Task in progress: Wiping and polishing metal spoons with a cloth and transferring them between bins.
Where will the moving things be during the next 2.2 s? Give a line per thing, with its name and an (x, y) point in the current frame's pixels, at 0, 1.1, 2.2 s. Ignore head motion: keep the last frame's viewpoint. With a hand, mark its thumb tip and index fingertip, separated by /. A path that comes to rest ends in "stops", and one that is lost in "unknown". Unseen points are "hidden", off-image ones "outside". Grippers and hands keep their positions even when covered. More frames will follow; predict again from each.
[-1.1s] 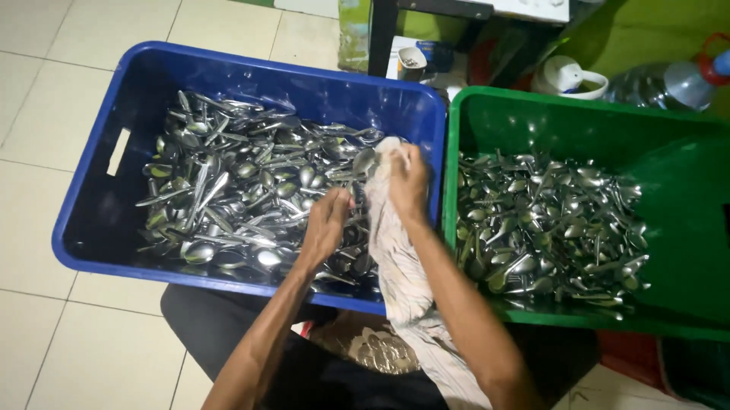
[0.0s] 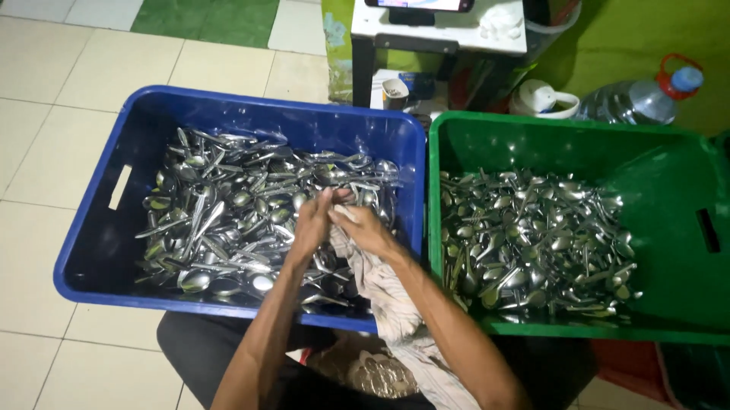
left hand: (328, 186)/(346, 192) (287, 185)/(312, 200) (336, 210)/(348, 223)
right hand: (333, 214)/(337, 222) (331, 229)/(331, 234) (360, 174)/(367, 170)

